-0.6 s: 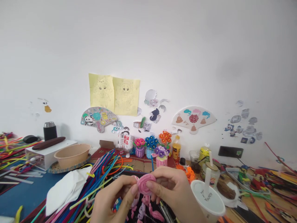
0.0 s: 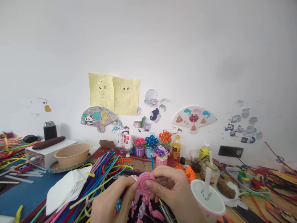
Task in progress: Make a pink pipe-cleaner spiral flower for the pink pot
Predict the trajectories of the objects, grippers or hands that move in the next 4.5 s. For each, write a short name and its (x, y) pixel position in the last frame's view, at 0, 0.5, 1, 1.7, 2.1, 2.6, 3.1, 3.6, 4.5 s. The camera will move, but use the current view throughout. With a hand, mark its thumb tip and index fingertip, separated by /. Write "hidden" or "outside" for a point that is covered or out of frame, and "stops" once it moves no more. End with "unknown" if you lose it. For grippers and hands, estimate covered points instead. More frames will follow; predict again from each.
pink pipe-cleaner spiral: (146, 184) (146, 184) (150, 175) (161, 160) (162, 158) (160, 158) (155, 161) (159, 164) (159, 164)
right hand: (143, 186)/(143, 185) (141, 188)/(143, 185) (149, 173)/(148, 173) (162, 159)/(161, 159) (163, 155)/(162, 157) (160, 156)/(160, 158) (156, 161)/(157, 162) (160, 165)/(159, 166) (161, 168)/(156, 167)

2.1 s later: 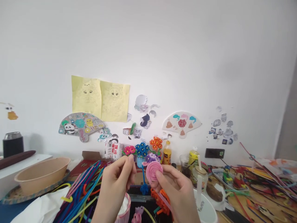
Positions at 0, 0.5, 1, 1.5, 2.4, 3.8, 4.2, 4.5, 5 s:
pink pipe-cleaner spiral: (154, 172) (152, 173) (147, 178) (151, 182) (151, 181) (152, 177) stops
left hand: (134, 156)/(133, 175) (140, 160)/(135, 173) (130, 158)/(125, 184) (143, 177)/(149, 178) (143, 176)/(147, 177) (138, 172)/(141, 174) (136, 169)/(131, 188) (144, 174)/(144, 175) (145, 172)/(144, 175)
right hand: (155, 170)/(154, 171) (152, 171)/(152, 172) (148, 178)/(149, 177) (152, 184)/(152, 183) (154, 187)/(148, 185) (153, 180)/(152, 181) (153, 179)/(152, 180) (152, 180)/(150, 180) (156, 180)/(154, 178)

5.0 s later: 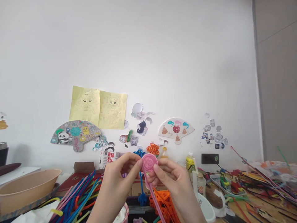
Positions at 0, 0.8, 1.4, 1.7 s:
left hand: (144, 162)/(143, 166) (145, 162)/(144, 172) (147, 162)/(147, 167) (147, 161)/(147, 170)
right hand: (154, 165)/(152, 167) (155, 167)/(156, 171) (158, 162)/(157, 163) (155, 165)/(155, 166)

